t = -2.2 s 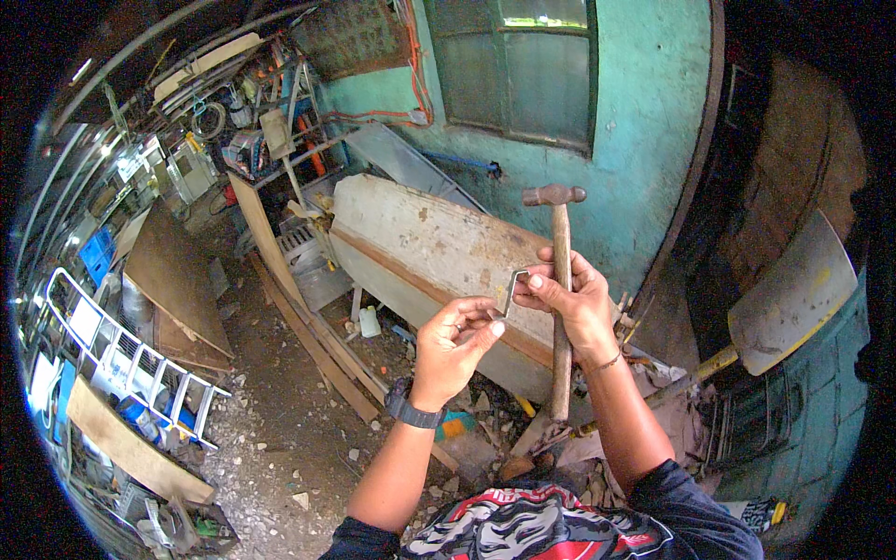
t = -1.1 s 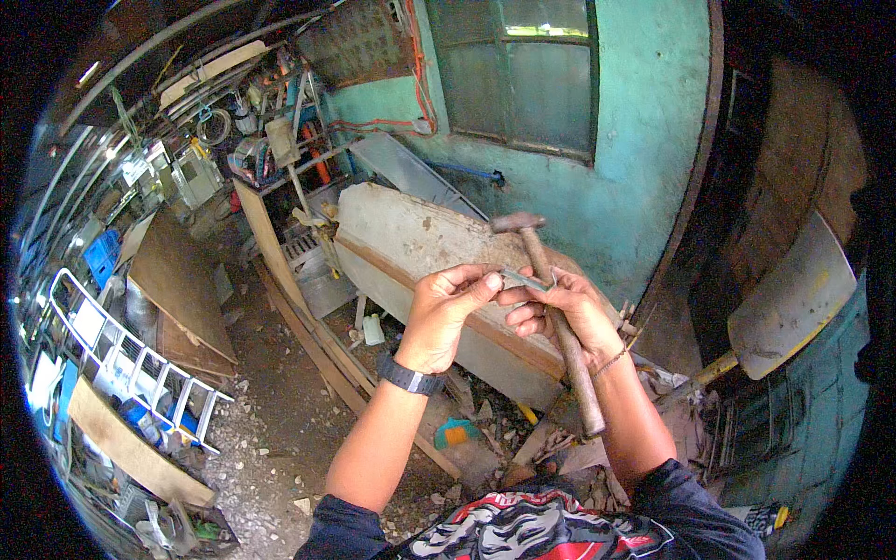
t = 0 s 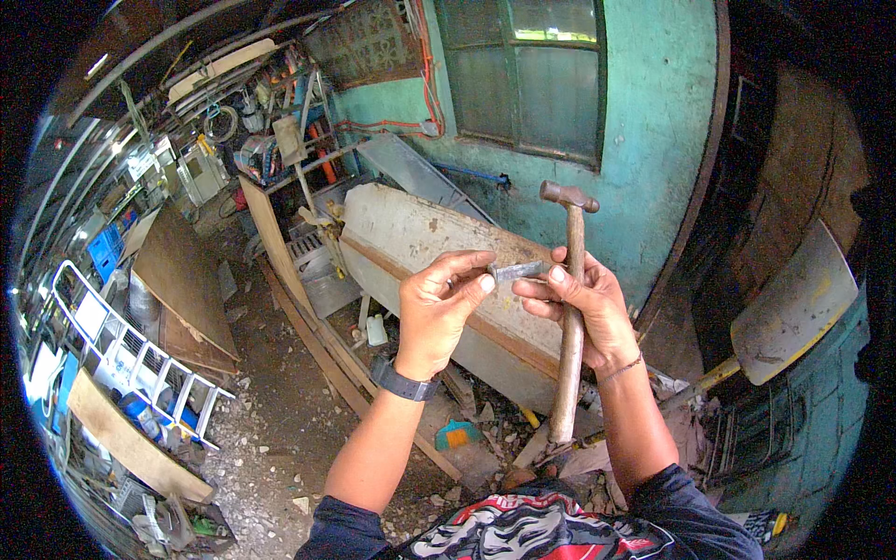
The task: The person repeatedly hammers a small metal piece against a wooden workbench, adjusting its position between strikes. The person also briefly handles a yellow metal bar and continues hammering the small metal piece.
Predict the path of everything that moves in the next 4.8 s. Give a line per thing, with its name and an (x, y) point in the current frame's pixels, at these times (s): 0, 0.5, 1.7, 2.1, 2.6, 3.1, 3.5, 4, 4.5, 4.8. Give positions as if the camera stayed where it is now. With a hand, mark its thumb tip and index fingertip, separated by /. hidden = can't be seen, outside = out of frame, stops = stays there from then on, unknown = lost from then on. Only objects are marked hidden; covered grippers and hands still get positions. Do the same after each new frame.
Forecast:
small bent metal bracket: (517, 272) (514, 267) (508, 249) (513, 257) (518, 258) (523, 258) (521, 256) (518, 258) (508, 251) (504, 249)
left hand: (489, 282)/(486, 255) (480, 270)/(476, 246) (471, 250)/(470, 231) (482, 254)/(479, 231) (487, 254)/(489, 229) (495, 250)/(489, 220) (492, 245)/(490, 223) (493, 249)/(488, 224) (480, 242)/(476, 221) (474, 240)/(470, 218)
right hand: (555, 270)/(556, 254) (547, 281)/(556, 251) (560, 269)/(569, 251) (550, 277)/(563, 257) (548, 281)/(564, 261) (550, 279)/(566, 261) (550, 278)/(568, 259) (548, 277)/(562, 259) (545, 279)/(560, 261) (544, 288)/(558, 270)

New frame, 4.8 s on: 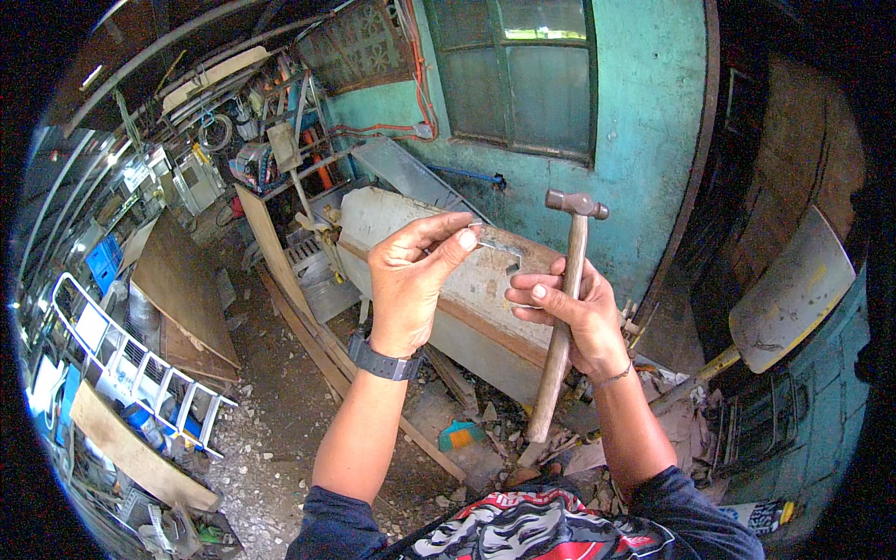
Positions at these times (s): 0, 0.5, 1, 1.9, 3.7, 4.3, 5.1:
ball-peen hammer with wooden handle: (570, 293) (568, 318) (569, 318) (567, 301) (560, 295) (603, 358) (611, 292)
small bent metal bracket: (498, 248) (497, 247) (499, 246) (499, 259) (505, 266) (543, 294) (565, 293)
left hand: (469, 239)/(464, 218) (468, 237)/(462, 217) (470, 238)/(464, 216) (470, 249)/(464, 230) (480, 262)/(499, 244) (538, 300)/(542, 298) (561, 296)/(554, 297)
right hand: (539, 285)/(553, 267) (542, 305)/(553, 291) (544, 304)/(555, 292) (538, 293)/(553, 277) (530, 284)/(548, 269) (584, 350)/(593, 346) (596, 294)/(603, 294)

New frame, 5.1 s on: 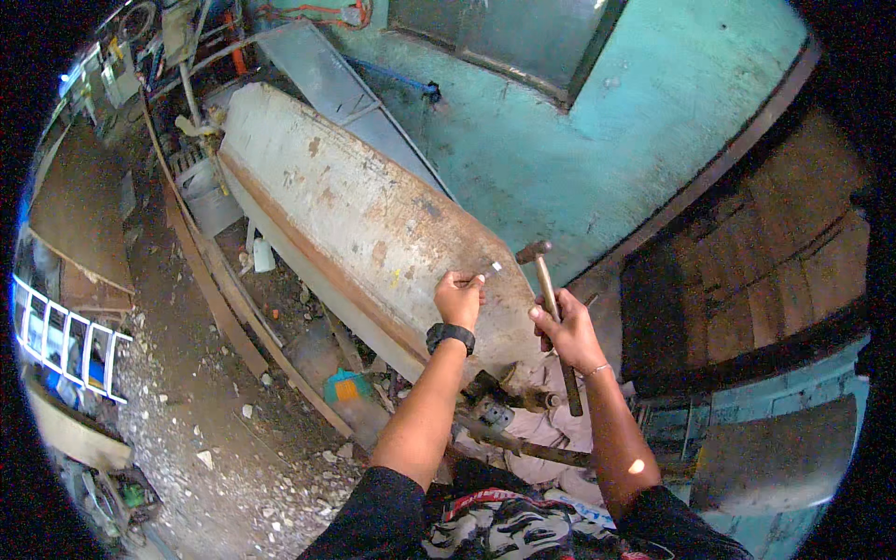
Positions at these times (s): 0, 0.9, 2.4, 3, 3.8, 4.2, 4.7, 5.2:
ball-peen hammer with wooden handle: (553, 311) (562, 216) (557, 227) (549, 237) (528, 257) (528, 252) (538, 242) (530, 260)
small bent metal bracket: (486, 273) (487, 248) (481, 252) (485, 242) (478, 253) stops
left hand: (480, 277)/(469, 274) (480, 254)/(474, 249) (473, 261)/(466, 256) (479, 249)/(474, 245) (473, 263)/(466, 256) stops
right hand: (531, 311)/(540, 307) (544, 217)/(548, 214) (552, 235)/(553, 218) (544, 238)/(543, 227) (532, 266)/(531, 242) (531, 261)/(529, 234) (536, 258)/(536, 231) (531, 265)/(532, 238)

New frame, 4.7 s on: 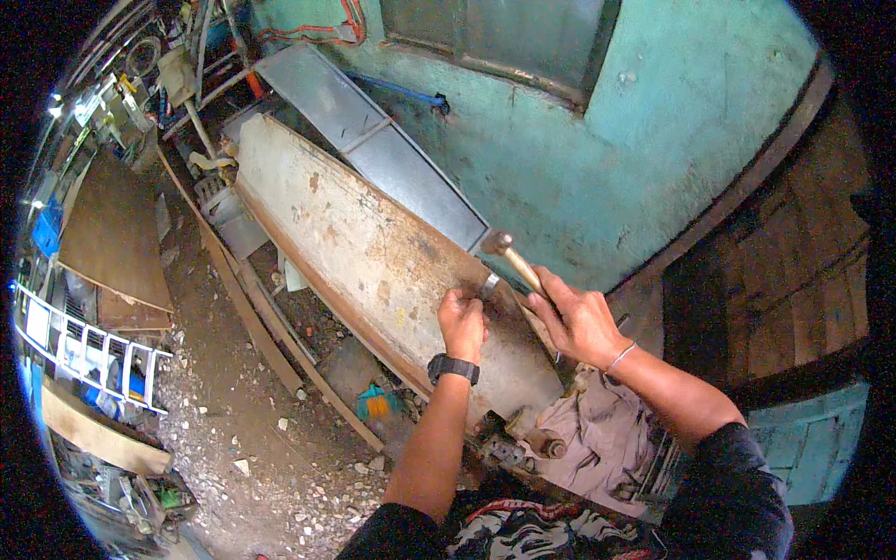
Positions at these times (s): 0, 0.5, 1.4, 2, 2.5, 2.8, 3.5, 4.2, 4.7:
ball-peen hammer with wooden handle: (539, 287) (531, 306) (494, 285) (462, 452) outside outside (477, 419) outside (528, 550)
small bent metal bracket: (487, 287) (486, 289) (408, 304) (354, 429) (254, 498) (256, 500) (434, 412) (455, 475) (487, 420)
left hand: (479, 300)/(474, 292) (480, 303)/(475, 294) (408, 327)/(388, 332) (328, 457)/(335, 406) (236, 498)/(248, 459) (239, 503)/(252, 470) (423, 425)/(425, 406) (454, 477)/(460, 471) (485, 425)/(491, 419)
right hand: (536, 306)/(537, 274) (532, 313)/(533, 281) (441, 287)/(463, 255) (380, 437)/(454, 376) (283, 548)/(326, 518) (282, 541)/(322, 513) (449, 385)/(479, 370) (508, 554)/(520, 550) (509, 550)/(516, 547)

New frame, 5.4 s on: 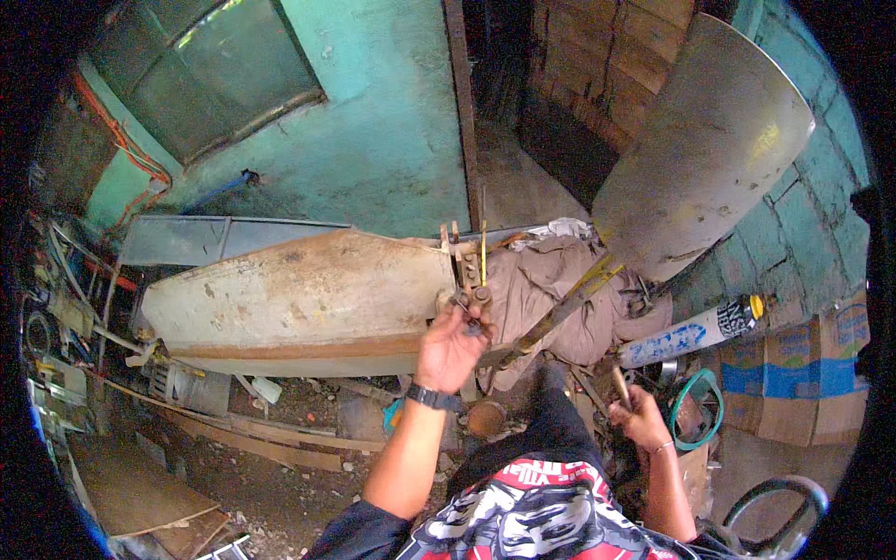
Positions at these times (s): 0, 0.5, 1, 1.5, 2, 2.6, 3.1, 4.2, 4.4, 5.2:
ball-peen hammer with wooden handle: (626, 399) (692, 275) (678, 225) (579, 184) (560, 172) (554, 144) (529, 134) (472, 172) (470, 174) (472, 188)
small bent metal bracket: (466, 314) (684, 300) (639, 238) (579, 223) (519, 260) (488, 245) (489, 246) (480, 253) (481, 251) (476, 244)
left hand: (455, 309)/(465, 305) (676, 298)/(684, 297) (630, 233)/(636, 229) (580, 219)/(580, 219) (529, 258)/(522, 259) (497, 240)/(492, 251) (494, 239)/(494, 246) (478, 239)/(473, 262) (479, 239)/(469, 259) (472, 234)/(476, 241)
right hand: (610, 407)/(615, 398) (677, 273)/(680, 269) (664, 220)/(662, 218) (568, 193)/(561, 186) (544, 179)/(539, 178) (545, 156)/(541, 155) (515, 145)/(515, 145) (472, 189)/(469, 191) (471, 190)/(468, 192) (471, 202)/(471, 204)

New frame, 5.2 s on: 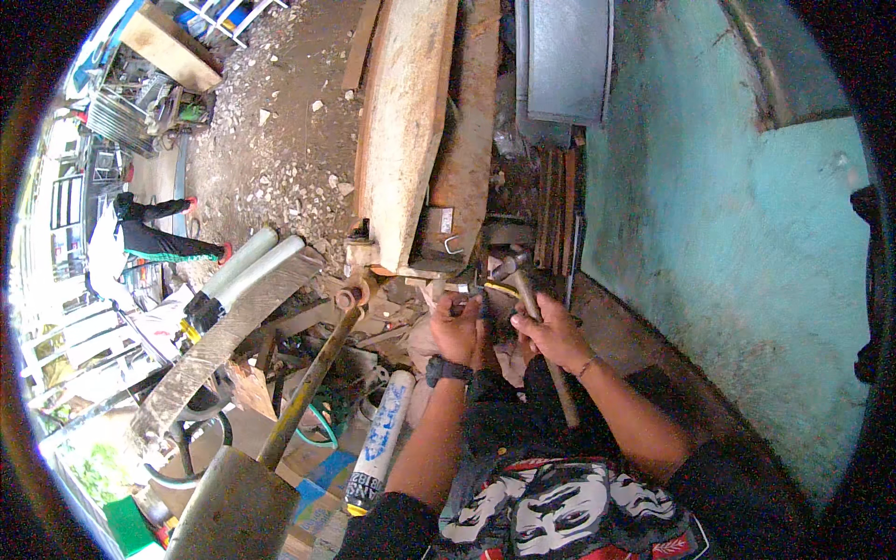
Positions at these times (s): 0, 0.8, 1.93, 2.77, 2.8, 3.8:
ball-peen hammer with wooden handle: (539, 325) (531, 293) (536, 297) (531, 259) (525, 285) (524, 266)
left hand: (479, 299)/(469, 301) (463, 304)/(462, 307) stops
right hand: (513, 317)/(519, 312) (509, 288)/(506, 286) (517, 292)/(517, 298) (508, 261)/(507, 247) (507, 267)/(506, 252) (502, 258)/(510, 258)

